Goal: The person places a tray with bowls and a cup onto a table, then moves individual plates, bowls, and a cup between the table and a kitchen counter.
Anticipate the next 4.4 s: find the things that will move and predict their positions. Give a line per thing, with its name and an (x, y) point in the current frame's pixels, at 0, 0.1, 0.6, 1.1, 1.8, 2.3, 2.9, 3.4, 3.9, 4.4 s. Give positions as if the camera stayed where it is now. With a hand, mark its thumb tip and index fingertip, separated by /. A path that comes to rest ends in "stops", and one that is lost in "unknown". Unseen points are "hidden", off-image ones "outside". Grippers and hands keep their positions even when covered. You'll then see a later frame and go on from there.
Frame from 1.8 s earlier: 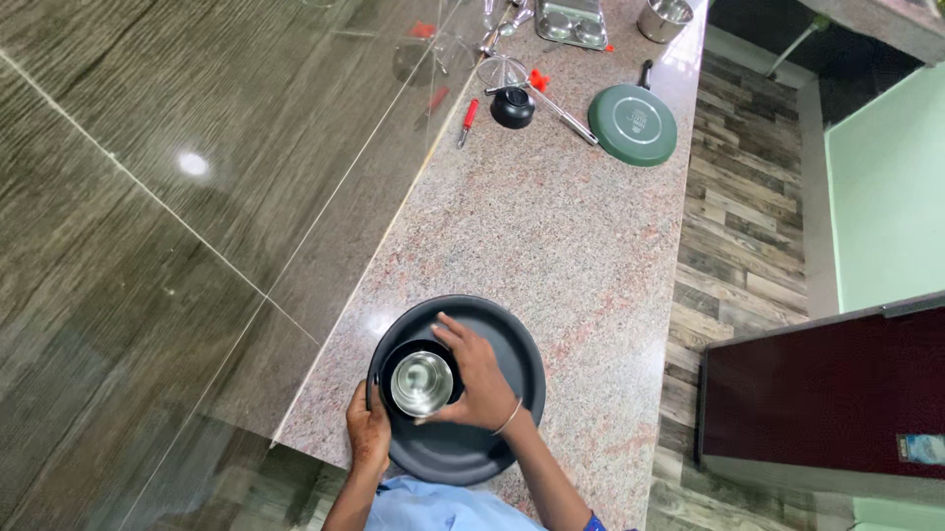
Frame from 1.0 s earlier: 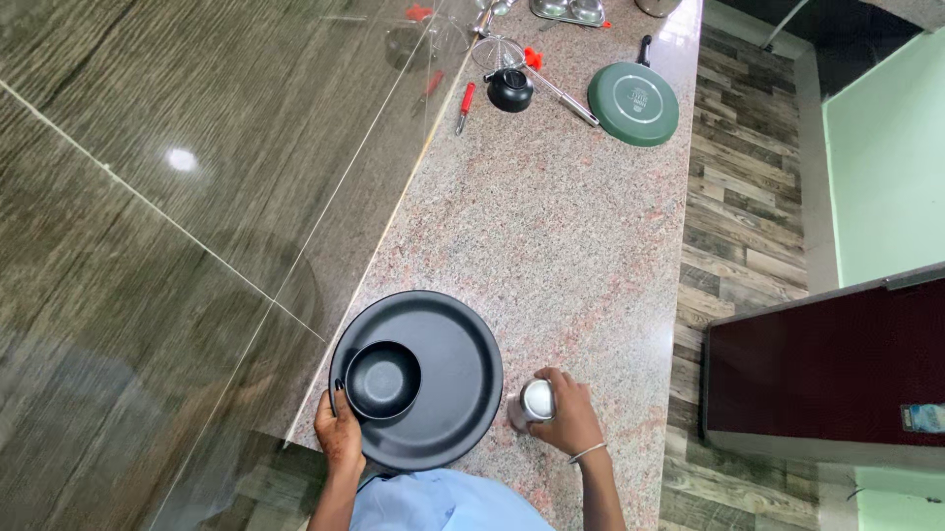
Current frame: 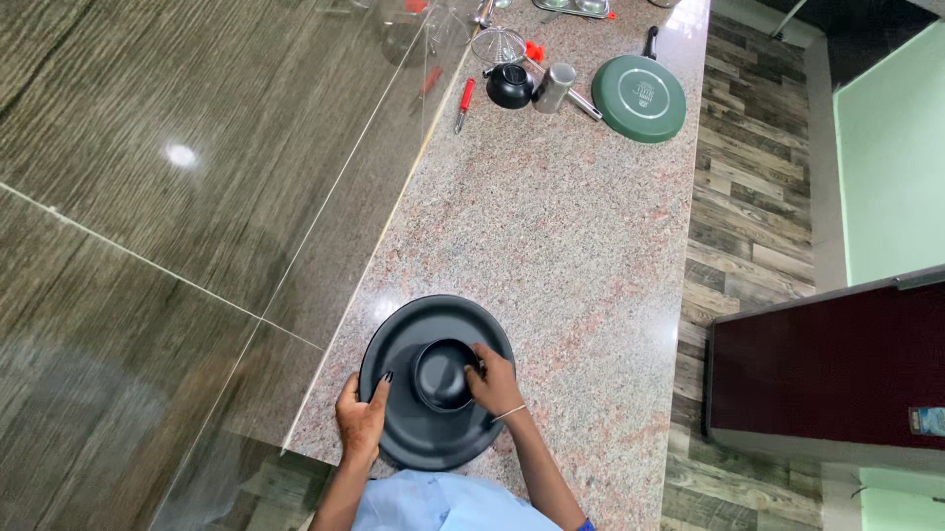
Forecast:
black plate: (437, 382) (430, 370) (437, 328) (452, 310) (459, 319) (474, 263) (459, 280) hidden hidden hidden
small black bowl: (447, 375) (477, 358) (595, 345) (574, 287) (543, 125) (543, 125) (543, 125) hidden hidden hidden
left hand: (386, 377)/(381, 375) (381, 370)/(373, 364) (426, 367)/(441, 358) (403, 365)/(429, 345) (393, 326)/(390, 316) (387, 387)/(382, 368) outside outside outside outside
right hand: (466, 365)/(471, 345) (501, 354)/(507, 336) (583, 359)/(621, 354) (574, 299)/(594, 296) (507, 322)/(507, 313) (515, 294)/(520, 283) outside outside outside unknown

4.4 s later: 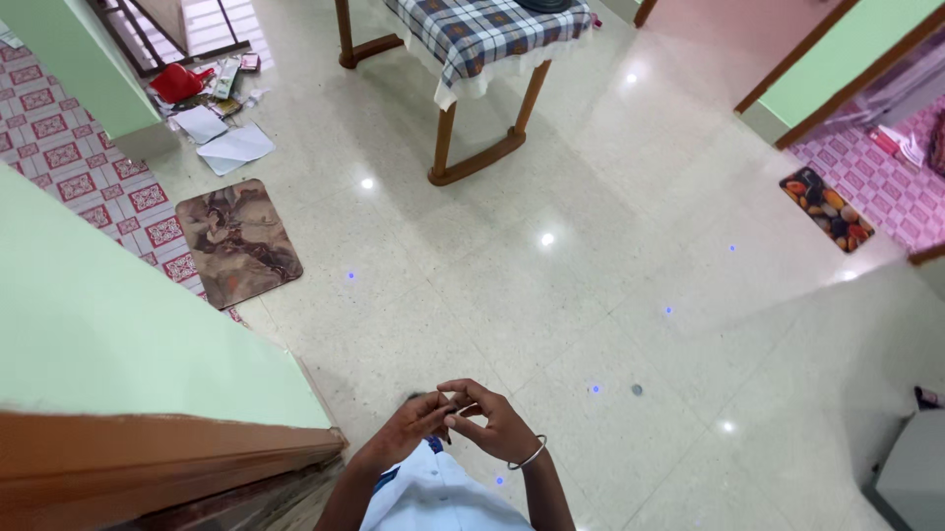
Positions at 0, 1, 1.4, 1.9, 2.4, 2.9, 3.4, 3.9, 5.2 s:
left hand: (451, 407)/(450, 414) (395, 23)/(399, 30) outside outside outside outside outside outside outside
right hand: (446, 419)/(441, 388) (406, 18)/(398, 3) outside outside outside outside outside outside outside

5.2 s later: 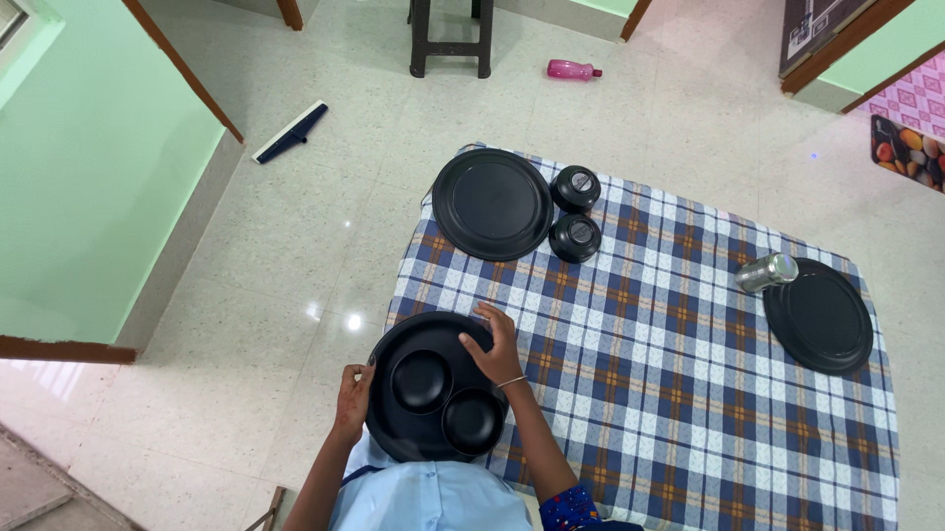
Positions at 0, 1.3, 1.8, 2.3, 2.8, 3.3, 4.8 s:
black plate: (439, 388) (424, 305) (513, 382) outside outside outside outside
small black bowl: (421, 381) (408, 281) (500, 359) outside outside outside outside
small black bowl: (472, 420) (452, 346) (535, 437) hidden hidden hidden hidden
small black bowl: (574, 237) (524, 349) (535, 495) outside outside outside outside
left hand: (368, 366)/(371, 374) (374, 248)/(381, 265) (466, 307)/(473, 323) (569, 496)/(578, 509) outside outside outside
right hand: (459, 339)/(472, 311) (494, 358)/(524, 345) (521, 472)/(563, 529) outside outside outside outside

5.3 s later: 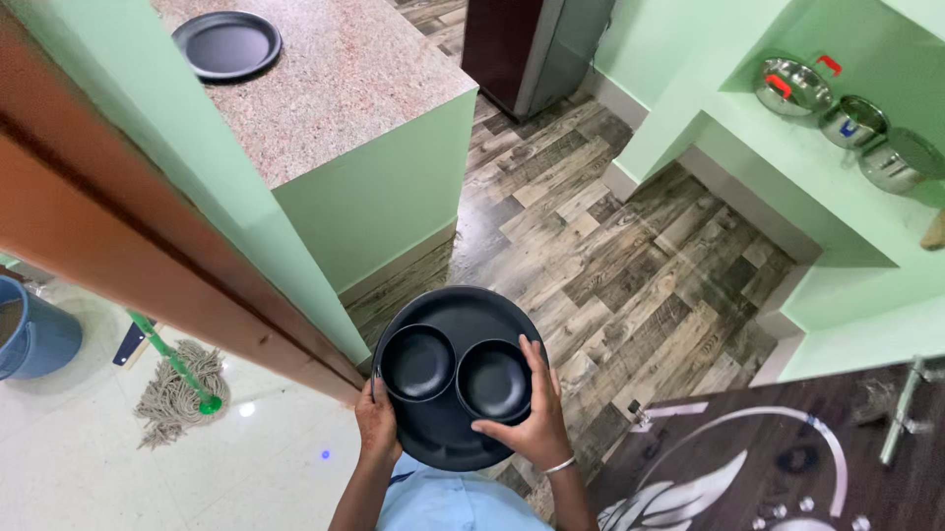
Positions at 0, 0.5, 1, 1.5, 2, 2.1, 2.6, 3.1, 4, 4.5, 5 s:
black plate: (459, 378) (411, 197) (365, 144) (333, 123) (327, 112) (339, 111) (319, 118) (314, 128) (229, 50) (292, 116) (292, 93)
small black bowl: (416, 363) (367, 188) (337, 153) (310, 134) (296, 113) (307, 107) (308, 83) (305, 88) (367, 15) outside outside
small black bowl: hidden (433, 200) (379, 138) (341, 113) (323, 33) (329, 30) (348, 38) (336, 20) outside stops
small black bowl: (495, 381) (497, 148) (445, 100) (331, 47) outside stops
left hand: (376, 379)/(391, 373) (346, 214)/(355, 213) (336, 177)/(336, 181) (318, 156)/(318, 163) (294, 138)/(298, 141) (301, 134)/(306, 138) (286, 138)/(291, 148) (286, 148)/(282, 164) (232, 67)/(227, 71) (296, 149)/(279, 165) (368, 139)/(348, 155)
right hand: (473, 431)/(530, 342) (512, 116)/(519, 99) (434, 78)/(434, 23) (337, 25)/outside (324, 20)/outside (329, 46)/(302, 5) (342, 49)/(339, 21) (336, 32)/(356, 7) (363, 49)/(373, 15) (338, 21)/outside (344, 84)/(331, 56)

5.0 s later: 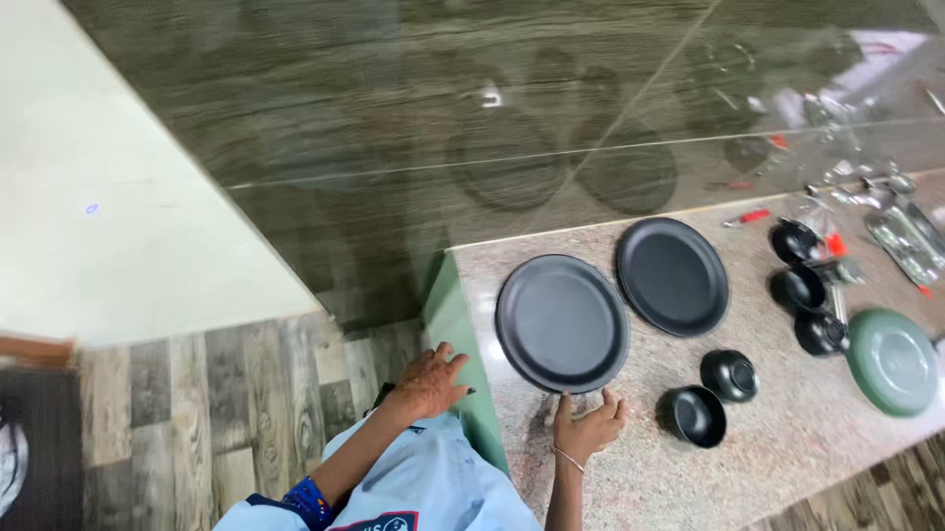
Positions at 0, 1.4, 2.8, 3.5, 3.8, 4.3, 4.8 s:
left hand: (460, 388)/(454, 356) outside outside outside outside outside outside
right hand: (567, 394)/(608, 392) outside outside outside outside outside outside

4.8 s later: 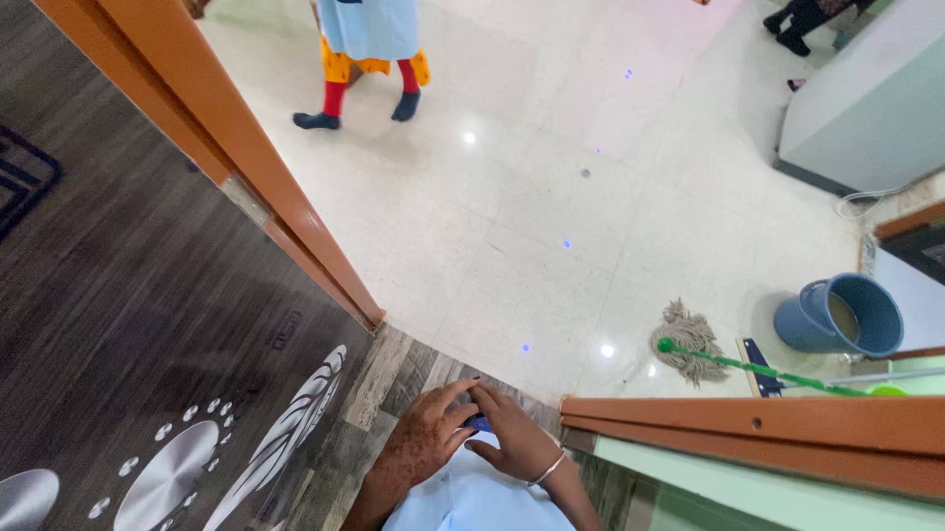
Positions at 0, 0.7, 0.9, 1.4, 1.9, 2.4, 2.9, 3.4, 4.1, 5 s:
left hand: (471, 434)/(472, 406) (526, 383)/(530, 361) (557, 340)/(559, 316) (556, 241)/(556, 224) (524, 73)/(523, 63) outside outside outside outside outside
right hand: (468, 448)/(470, 387) (526, 392)/(523, 341) (555, 351)/(550, 307) (553, 256)/(542, 230) (522, 91)/(517, 67) outside outside outside outside outside

